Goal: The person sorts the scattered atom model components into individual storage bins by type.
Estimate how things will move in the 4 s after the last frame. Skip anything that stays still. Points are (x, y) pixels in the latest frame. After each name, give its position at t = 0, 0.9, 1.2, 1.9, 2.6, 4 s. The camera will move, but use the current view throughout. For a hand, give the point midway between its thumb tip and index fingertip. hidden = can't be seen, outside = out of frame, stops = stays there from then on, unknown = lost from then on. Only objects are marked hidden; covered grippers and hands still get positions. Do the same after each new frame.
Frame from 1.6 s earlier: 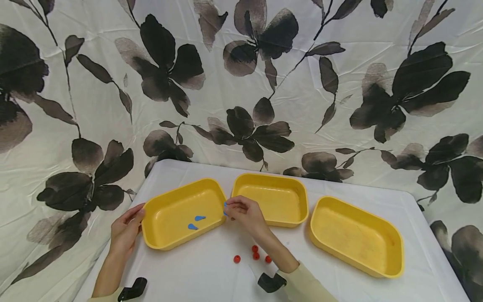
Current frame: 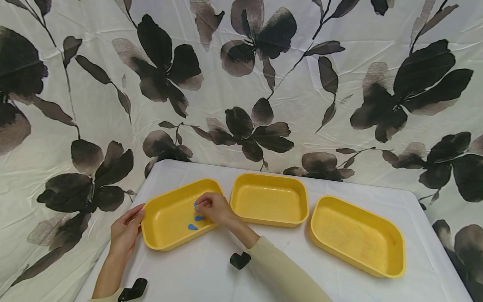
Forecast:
right hand: (191, 206) (193, 206) (195, 205) (194, 203) (201, 206) (221, 216)

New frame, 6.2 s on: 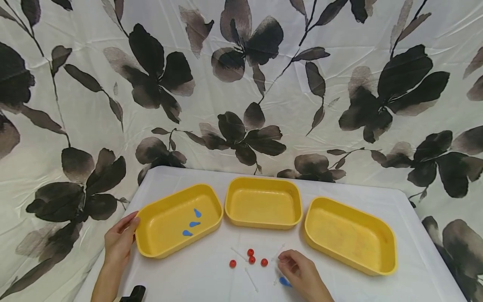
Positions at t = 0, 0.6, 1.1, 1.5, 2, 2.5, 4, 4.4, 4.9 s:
blue teardrop-shaped model piece: (285, 282) (283, 281) (281, 279) (278, 270) (271, 255) (263, 241) (239, 211) (228, 203) (216, 200)
right hand: (271, 260) (273, 275) (272, 277) (271, 268) (264, 255) (255, 241) (232, 209) (221, 203) (209, 200)

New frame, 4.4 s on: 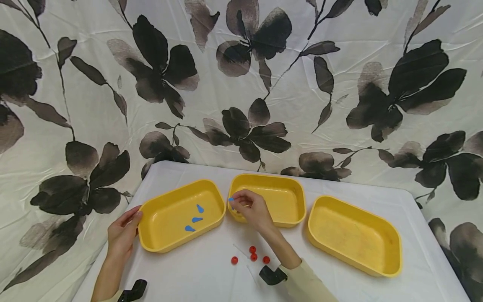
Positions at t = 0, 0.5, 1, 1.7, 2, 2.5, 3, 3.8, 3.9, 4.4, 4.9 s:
blue teardrop-shaped model piece: (232, 200) (220, 197) (212, 197) (202, 198) (197, 202) (191, 206) (191, 209) (191, 213) stops
right hand: (224, 200) (212, 196) (206, 197) (195, 198) (191, 201) (186, 205) (184, 209) (185, 205) (186, 205) (191, 204) (199, 204)

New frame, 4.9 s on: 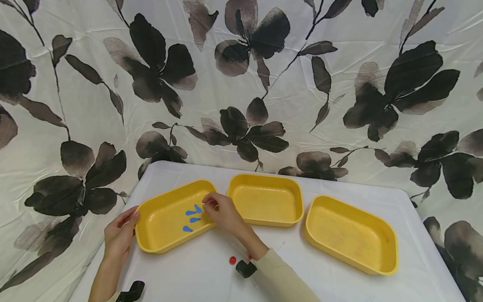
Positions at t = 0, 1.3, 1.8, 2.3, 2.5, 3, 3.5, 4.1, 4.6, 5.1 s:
left hand: (132, 208) (132, 208) (132, 209) (140, 208) (147, 209) (167, 213) (187, 218) (209, 219) (222, 221) (231, 221)
right hand: (198, 204) (222, 214) (232, 220) (241, 223) (245, 224) (258, 229) (266, 234) (273, 239) (278, 243) (278, 251)

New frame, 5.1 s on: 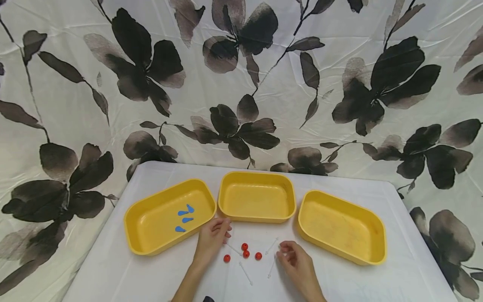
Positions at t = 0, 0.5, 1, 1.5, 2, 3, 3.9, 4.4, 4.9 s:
thin translucent white connector rod: (272, 267) (272, 267) (272, 267) (273, 266) (273, 261) (276, 239) (274, 216) (272, 204) (268, 200)
right hand: (271, 248) (267, 253) (268, 255) (269, 256) (270, 254) (269, 230) (269, 206) (268, 196) (264, 192)

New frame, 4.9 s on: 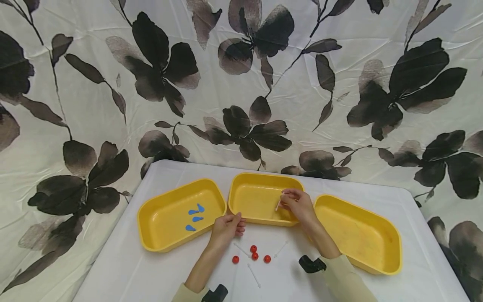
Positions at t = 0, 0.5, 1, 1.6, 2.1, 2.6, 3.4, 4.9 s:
thin translucent white connector rod: (278, 202) (273, 204) (271, 206) stops
right hand: (274, 194) (268, 197) (266, 200) (269, 197) (272, 200) (276, 204) (281, 214) (279, 239)

